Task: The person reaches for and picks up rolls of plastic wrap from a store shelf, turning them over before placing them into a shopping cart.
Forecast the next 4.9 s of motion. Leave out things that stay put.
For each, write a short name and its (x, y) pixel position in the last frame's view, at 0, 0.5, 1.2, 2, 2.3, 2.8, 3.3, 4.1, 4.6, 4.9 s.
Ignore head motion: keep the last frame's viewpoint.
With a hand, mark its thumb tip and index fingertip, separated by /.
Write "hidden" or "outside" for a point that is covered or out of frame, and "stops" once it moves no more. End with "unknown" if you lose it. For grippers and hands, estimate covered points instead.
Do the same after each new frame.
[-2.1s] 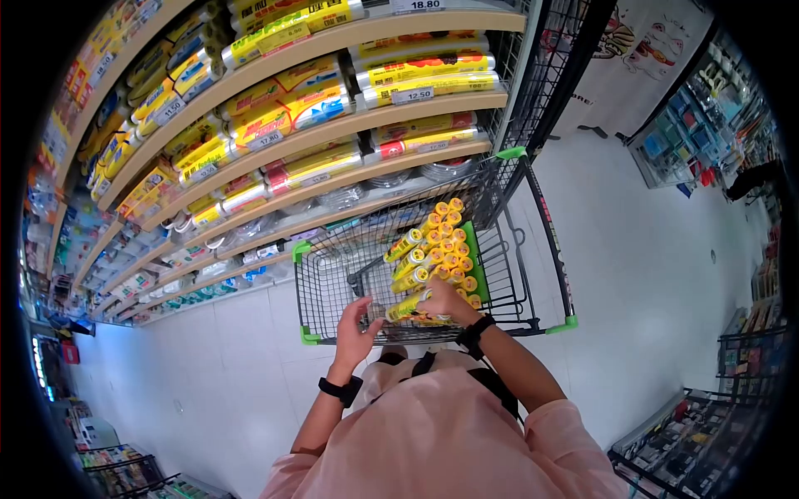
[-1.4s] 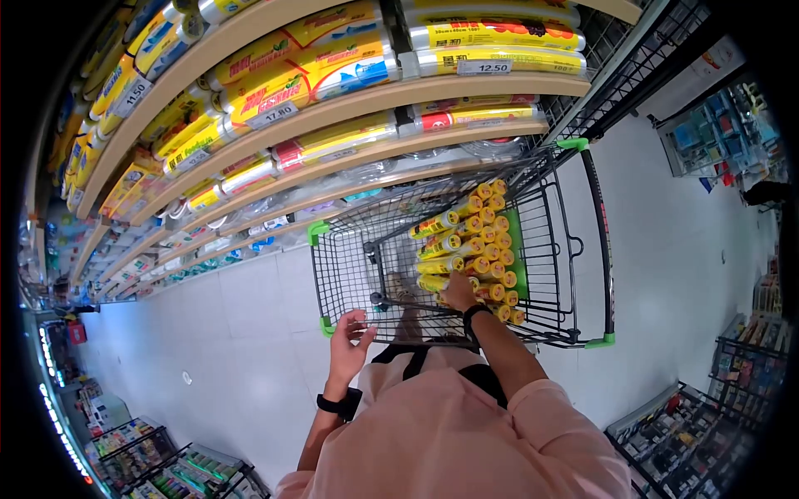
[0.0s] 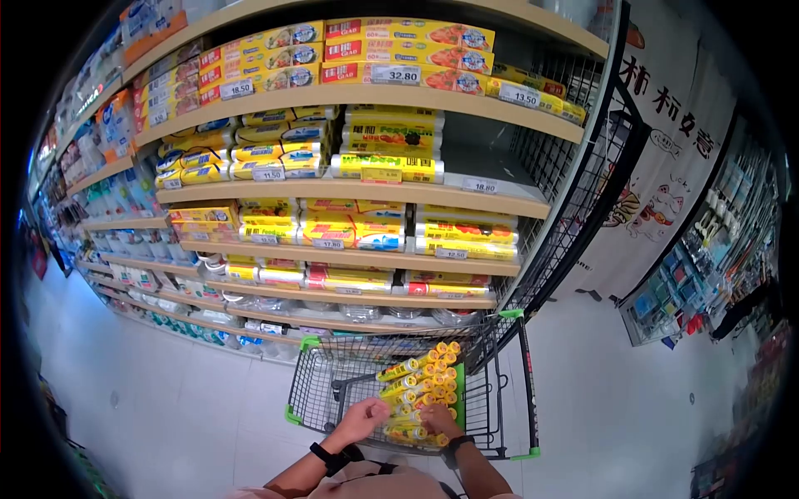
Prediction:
yellow plastic wrap roll: (393, 116) (393, 116) (393, 116) (393, 116) (393, 116) (391, 108) (395, 109) (402, 178) (392, 295) (412, 327)
left hand: (387, 415)/(387, 411) (347, 373)/(347, 370) (279, 326)/(279, 342) (279, 270)/(281, 259) (322, 202)/(321, 176) (335, 207)/(335, 193) (338, 208)/(338, 192) (336, 224)/(323, 192) (347, 275)/(337, 262) (364, 303)/(363, 300)
right hand: (420, 415)/(422, 418) (420, 342)/(419, 341) (369, 169)/(373, 151) (374, 135)/(375, 107) (376, 127)/(375, 97) (377, 109)/(386, 95) (393, 117)/(394, 94) (403, 182)/(388, 152) (422, 315)/(444, 282) (470, 346)/(470, 328)

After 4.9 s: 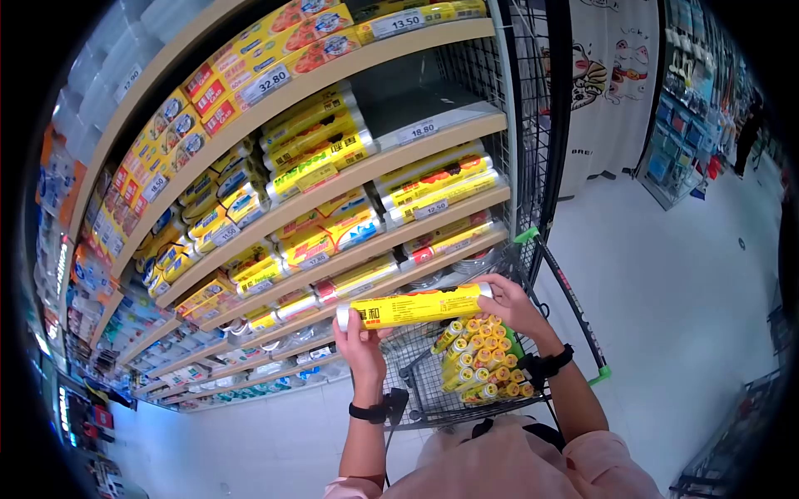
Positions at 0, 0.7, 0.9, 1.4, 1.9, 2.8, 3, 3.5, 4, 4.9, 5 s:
yellow plastic wrap roll: (415, 307) (476, 333) (484, 339) (458, 327) (448, 329) (456, 348) (454, 351) (455, 364) (444, 351) (451, 350) (451, 350)
left hand: (351, 311)/(352, 307) (518, 351)/(484, 323) (533, 351)/(504, 321) (468, 327)/(426, 315) (385, 343)/(403, 336) (466, 368)/(446, 345) (472, 372)/(448, 352) (428, 382)/(428, 372) (387, 391)/(387, 387) (405, 375)/(406, 375) (417, 372)/(418, 374)
right hand: (478, 302)/(472, 283) (503, 309)/(484, 299) (501, 313)/(485, 302) (511, 336)/(499, 303) (507, 333)/(499, 294) (457, 339)/(460, 310) (461, 347)/(459, 327) (457, 356)/(466, 341) (436, 346)/(447, 329) (451, 346)/(451, 340) (459, 350)/(463, 350)

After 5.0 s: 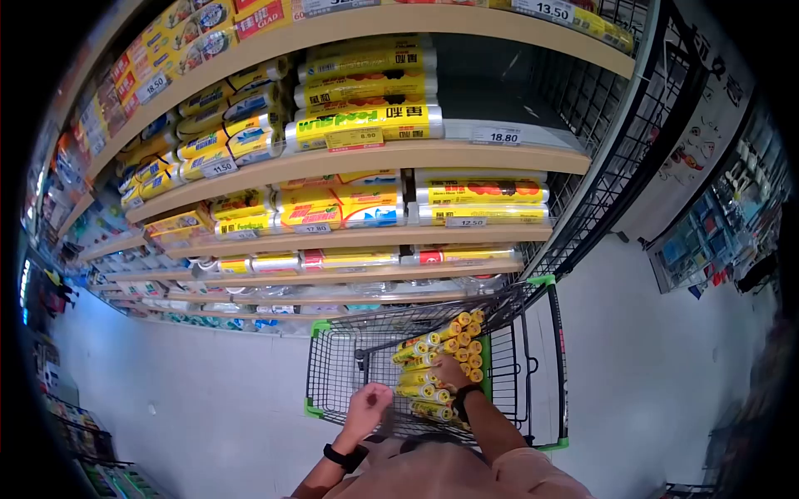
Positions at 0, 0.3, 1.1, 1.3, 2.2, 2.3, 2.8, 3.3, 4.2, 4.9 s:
yellow plastic wrap roll: (365, 127) (365, 127) (365, 127) (365, 127) (357, 125) (355, 125) (356, 124) (356, 121) (355, 83) (454, 194)
left hand: (390, 394)/(390, 394) (412, 405)/(411, 408) (322, 244)/(314, 239) (309, 195)/(300, 162) (311, 190)/(302, 162) (313, 190)/(303, 161) (311, 189)/(299, 160) (310, 190)/(302, 163) (315, 188)/(307, 166) (403, 272)/(369, 218)
right hand: (431, 368)/(434, 369) (453, 374)/(454, 371) (486, 322)/(487, 317) (455, 240)/(450, 216) (328, 130)/(332, 105) (319, 132)/(324, 107) (302, 130)/(317, 114) (303, 126)/(319, 110) (321, 95)/(320, 55) (487, 182)/(506, 146)

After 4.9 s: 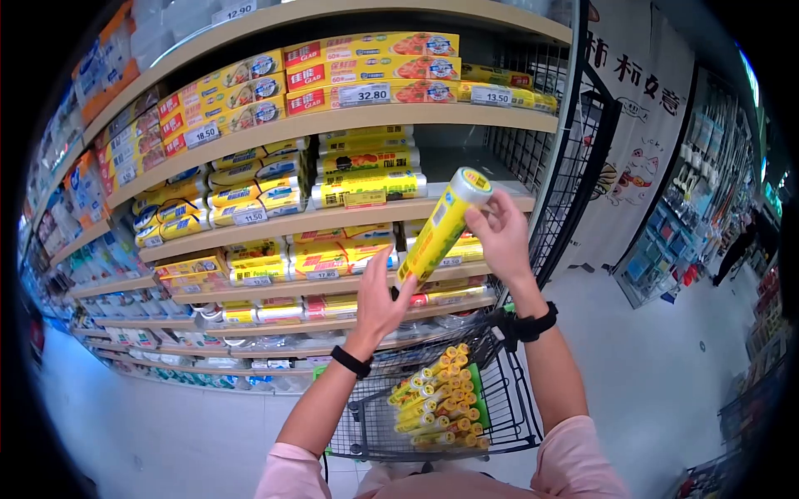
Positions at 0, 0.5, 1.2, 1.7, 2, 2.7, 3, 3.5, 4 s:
yellow plastic wrap roll: (442, 230) (446, 367) (446, 389) (464, 389) (476, 386) (490, 388) (468, 392) (410, 418) (419, 435)
left hand: (415, 282)/(389, 248) (462, 378)/(435, 361) (403, 375)/(422, 373) (405, 399)/(430, 405) (409, 391)/(430, 396) (439, 389)/(445, 389) (430, 407)/(424, 382) (359, 426)/(363, 404) (316, 424)/(320, 420)
right hand: (465, 211)/(473, 193) (477, 357)/(469, 338) (480, 418)/(479, 373) (485, 406)/(493, 374) (510, 381)/(512, 358) (526, 371)/(520, 364) (511, 370)/(504, 368) (459, 402)/(456, 404) (423, 433)/(442, 424)

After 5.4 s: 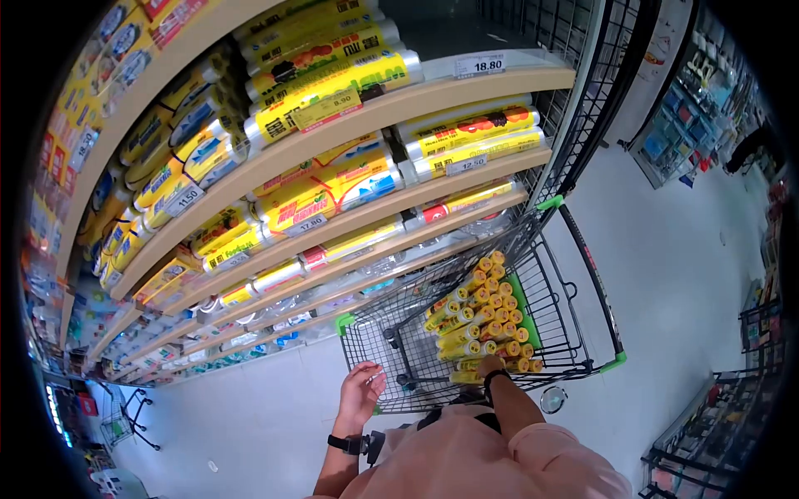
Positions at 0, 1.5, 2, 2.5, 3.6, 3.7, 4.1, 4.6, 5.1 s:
yellow plastic wrap roll: (315, 27) (314, 44) (311, 43) (305, 137) (346, 421) (346, 420) (344, 418) (354, 399) (305, 374)
left hand: (370, 369)/(370, 364) (323, 173)/(292, 142) (326, 170)/(293, 142) (297, 216)/(278, 196) (326, 462)/(284, 458) (332, 453)/(281, 460) (322, 448)/(276, 454) (335, 453)/(276, 446) (256, 412)/(257, 389)
right hand: (475, 370)/(486, 370) (355, 56)/(353, 33) (343, 46)/(344, 22) (345, 168)/(340, 107) (328, 418)/(309, 388) (326, 423)/(308, 388) (325, 428)/(306, 393) (350, 405)/(343, 374) (351, 408)/(350, 371)

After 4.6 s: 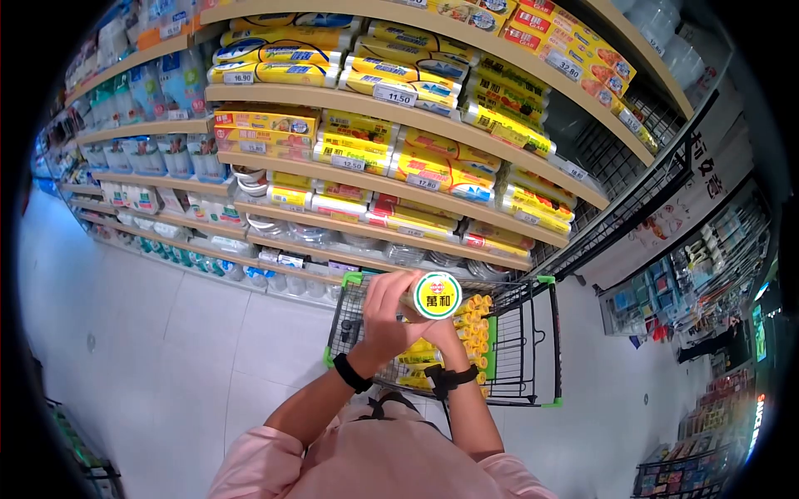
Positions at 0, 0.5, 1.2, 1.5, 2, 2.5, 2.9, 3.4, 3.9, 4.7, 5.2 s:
yellow plastic wrap roll: (431, 297) (394, 266) (419, 282) (442, 290) (513, 300) (526, 338) (510, 345) (465, 321) (427, 297) stops
left hand: (439, 310)/(415, 273) (372, 254)/(364, 244) (370, 263)/(390, 277) (390, 296)/(409, 311) (494, 322)/(484, 296) (507, 345)/(501, 328) (476, 349)/(473, 340) (452, 347)/(451, 344) (423, 324)/(423, 321) (446, 308)/(446, 313) (494, 186)/(494, 168)
right hand: (401, 313)/(411, 285) (421, 305)/(439, 276) (436, 301)/(456, 259) (447, 294)/(467, 270) (506, 297)/(515, 277) (534, 333)/(535, 310) (508, 348)/(509, 327) (465, 329)/(471, 319) (426, 300)/(439, 297) (445, 317)/(447, 314) (518, 274)/(517, 270)

